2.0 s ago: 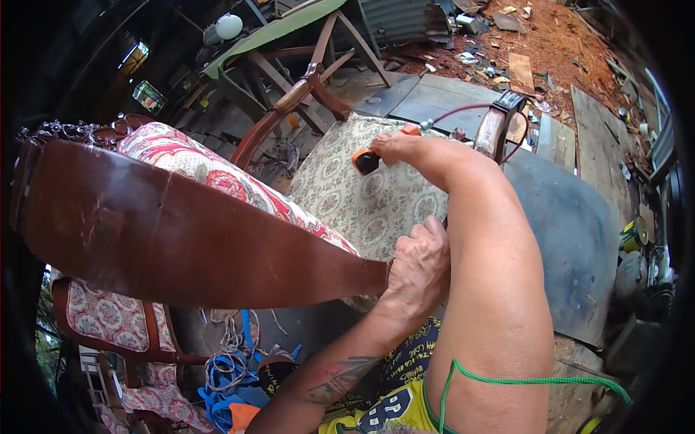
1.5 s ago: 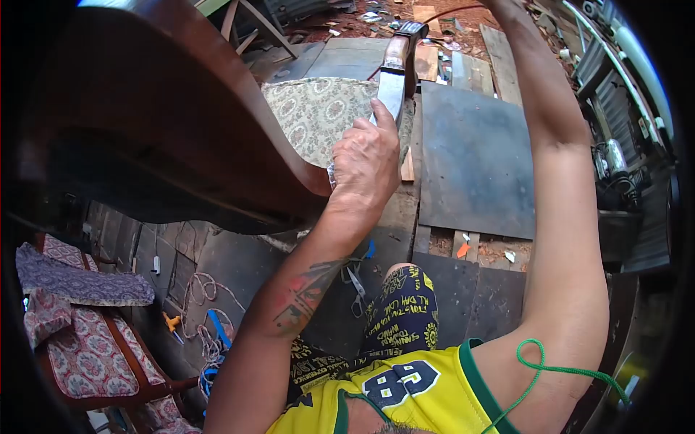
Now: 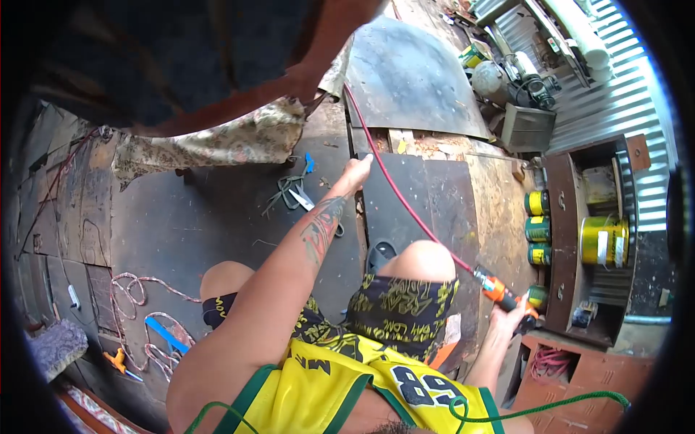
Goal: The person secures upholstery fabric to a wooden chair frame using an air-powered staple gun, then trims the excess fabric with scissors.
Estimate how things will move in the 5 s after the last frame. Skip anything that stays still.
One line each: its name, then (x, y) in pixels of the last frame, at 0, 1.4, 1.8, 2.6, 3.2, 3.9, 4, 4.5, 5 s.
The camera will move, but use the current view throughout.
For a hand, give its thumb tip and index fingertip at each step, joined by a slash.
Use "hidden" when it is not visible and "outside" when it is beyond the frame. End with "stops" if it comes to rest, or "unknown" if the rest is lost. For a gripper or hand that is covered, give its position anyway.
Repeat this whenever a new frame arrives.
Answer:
orange pneumatic staple gun: (508, 301) (500, 286) (507, 294) (397, 202) (368, 202) (379, 216) (378, 216) (366, 216) (366, 216)
red air hose: (393, 187) (461, 113) (497, 65) (459, 140) (454, 186) (455, 170) stops
cream floral upholstery fabric: (217, 143) (217, 143) (217, 143) (217, 143) (210, 144) (217, 142) (219, 141) (228, 140) (238, 135)
left hand: (372, 153)/(368, 169) (503, 160)/(498, 167) (541, 227)/(537, 228) (249, 164)/(256, 164) (263, 118)/(274, 127) (259, 135)/(257, 131) (270, 138)/(268, 134) (277, 140)/(274, 132) (271, 133)/(270, 127)
right hand: (529, 295)/(520, 297) (513, 277)/(504, 278) (519, 280)/(511, 285) (402, 216)/(407, 210) (375, 214)/(382, 209) (376, 234)/(384, 225) (367, 226)/(376, 213) (324, 128)/(329, 137) (317, 117)/(319, 121)

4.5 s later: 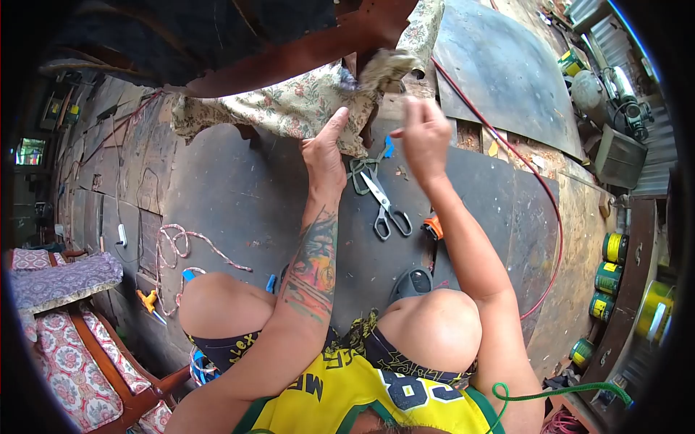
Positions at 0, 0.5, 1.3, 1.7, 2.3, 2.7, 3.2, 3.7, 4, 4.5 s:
orange pneumatic staple gun: (433, 228) (433, 228) (433, 228) (433, 228) (428, 219) (424, 210) (218, 136) (217, 124) stops
red air hose: (548, 191) (548, 191) (548, 191) (548, 191) (548, 191) (541, 188) (480, 281) (468, 276) (472, 273) (459, 276)
cream floral upholstery fabric: (288, 106) (300, 102) (290, 103) (285, 105) (283, 105) (274, 104) (277, 103) (266, 106) stops
left hand: (340, 112)/(338, 103) (333, 103)/(334, 96) (339, 87)/(329, 84) (341, 88)/(330, 86) (342, 90)/(332, 87) (339, 90)/(334, 90) (341, 92)/(339, 92) (342, 95)/(340, 94) (344, 96)/(339, 93) (339, 93)/(335, 92)
right hand: (400, 105)/(406, 117) (393, 90)/(396, 96) (384, 106)/(391, 112) (448, 261)/(474, 237) (446, 255)/(462, 215) (454, 234)/(461, 219) (393, 153)/(402, 155) (348, 125)/(357, 116) (342, 125)/(352, 115) (338, 119)/(346, 115)

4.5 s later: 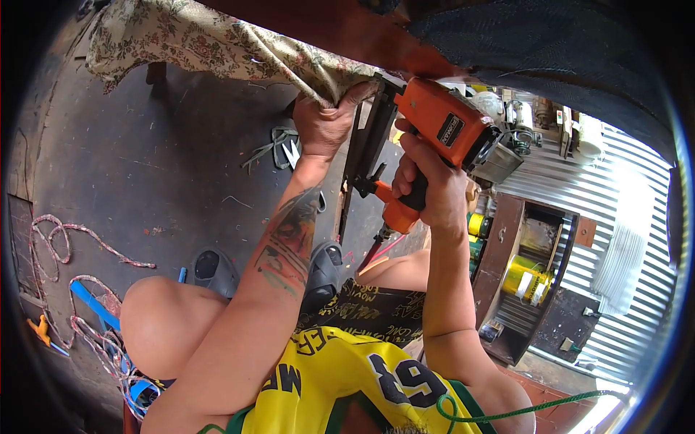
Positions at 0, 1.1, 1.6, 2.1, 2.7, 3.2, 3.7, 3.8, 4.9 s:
orange pneumatic staple gun: (424, 141) (512, 244) (491, 241) (506, 261) (492, 242) (518, 242) (532, 227) (529, 219) (380, 113)
red air hose: (378, 252) (378, 267) (381, 261) (383, 264) (382, 263) (376, 266) (368, 264) (367, 264) (367, 251)
cream floral upholstery fabric: (226, 48) (267, 60) (206, 48) (216, 48) (256, 54) (257, 59) (238, 53) (234, 53) (215, 46)
left hand: (368, 84)/(355, 77) (365, 93)/(332, 72) (480, 107)/(388, 60) (495, 121)/(422, 66) (395, 101)/(350, 71) (356, 72)/(355, 72) (359, 78)/(348, 71) (357, 78)/(347, 71) (353, 78)/(347, 69)
right hand: (408, 139)/(401, 129) (438, 187)/(432, 168) (465, 200)/(459, 188) (462, 205)/(456, 206) (452, 196)/(443, 172) (429, 192)/(423, 173) (403, 172)/(406, 180) (398, 166)/(402, 177) (377, 144)/(373, 129)

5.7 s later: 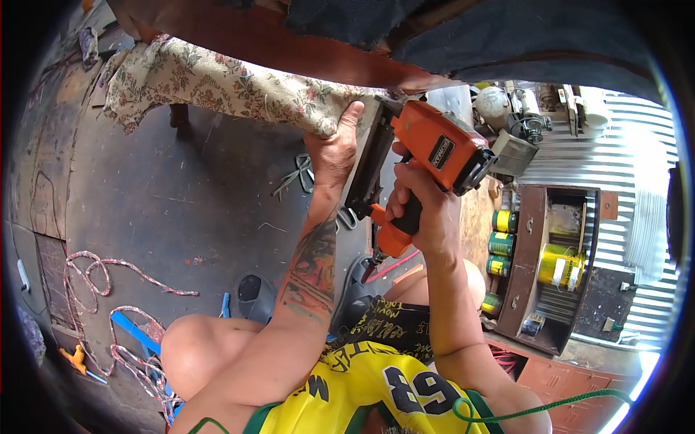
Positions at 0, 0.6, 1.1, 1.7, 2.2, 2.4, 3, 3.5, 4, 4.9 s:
orange pneumatic staple gun: (419, 161) (416, 153) (400, 148) (390, 146) (388, 147) (400, 159) (444, 183) (459, 184) (478, 209) (409, 201)
red air hose: (393, 266) (390, 261) (375, 255) (337, 255) (335, 257) (357, 266) (499, 158) (515, 157) (506, 160) (451, 139)
cream floral upholstery fabric: (239, 89) (236, 95) (230, 91) (222, 85) (217, 86) (224, 87) (308, 107) (325, 107) (326, 98) (253, 94)
left hand: (359, 104)/(349, 97) (346, 107)/(334, 94) (344, 103)/(335, 96) (341, 105)/(336, 99) (342, 105)/(334, 98) (341, 107)/(331, 98) (336, 104)/(318, 87) (335, 105)/(327, 96) (355, 104)/(371, 89) (303, 104)/(304, 98)
right hand: (402, 169)/(398, 153) (399, 162)/(393, 147) (383, 158)/(375, 143) (372, 153)/(366, 142) (367, 155)/(365, 149) (382, 171)/(377, 154) (437, 192)/(427, 180) (453, 198)/(447, 199) (472, 218)/(460, 202) (376, 216)/(379, 218)

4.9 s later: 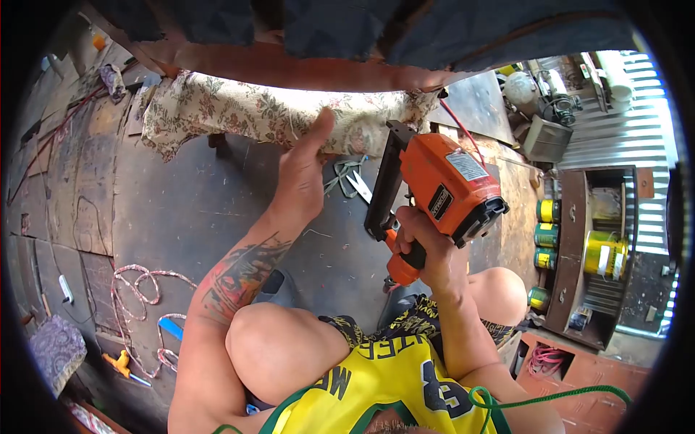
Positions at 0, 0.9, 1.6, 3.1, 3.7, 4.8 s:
orange pneumatic staple gun: (432, 195) (396, 193) (407, 206) (373, 189) (344, 160) (331, 153)
red air hose: (465, 130) (446, 129) (460, 137) (447, 134) (422, 124) (282, 255)
cream floral upholstery fabric: (277, 113) (260, 115) (265, 107) (261, 111) (248, 111) (247, 111)
left hand: (322, 116)/(325, 110) (301, 99)/(301, 98) (313, 95)/(308, 92) (307, 111)/(305, 108) (308, 114)/(310, 109) (311, 120)/(308, 112)
right hand: (401, 213)/(407, 215) (358, 212)/(371, 208) (366, 227)/(377, 223) (332, 203)/(343, 208) (314, 174)/(322, 175) (307, 157)/(313, 166)

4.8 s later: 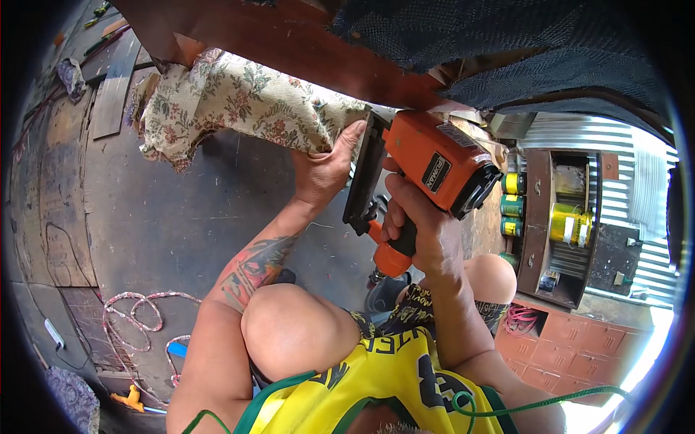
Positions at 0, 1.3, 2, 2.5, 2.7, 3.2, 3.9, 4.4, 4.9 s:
orange pneumatic staple gun: (415, 176) (423, 175) (443, 199) (442, 206) (445, 206) (449, 215) (457, 221) (452, 216) (442, 217)
red air hose: (375, 277) (379, 277) (464, 142) (473, 150) (474, 150) (470, 147) (479, 151) (475, 150) (467, 153)
cream floral upholstery fabric: (261, 105) (258, 105) (293, 114) stops
left hand: (360, 126)/(354, 117) (357, 129)/(353, 119) (403, 224)/(386, 188) (403, 222)/(392, 196) (409, 223)/(400, 196) (409, 220)/(408, 184) (412, 215)/(425, 185) (411, 234)/(408, 202) (405, 232)/(405, 202)
right hand: (392, 179)/(391, 185) (404, 184)/(394, 167) (443, 211)/(428, 192) (439, 215)/(432, 198) (443, 214)/(439, 206) (447, 224)/(432, 193) (438, 238)/(435, 196) (452, 230)/(438, 196) (442, 220)/(425, 199)

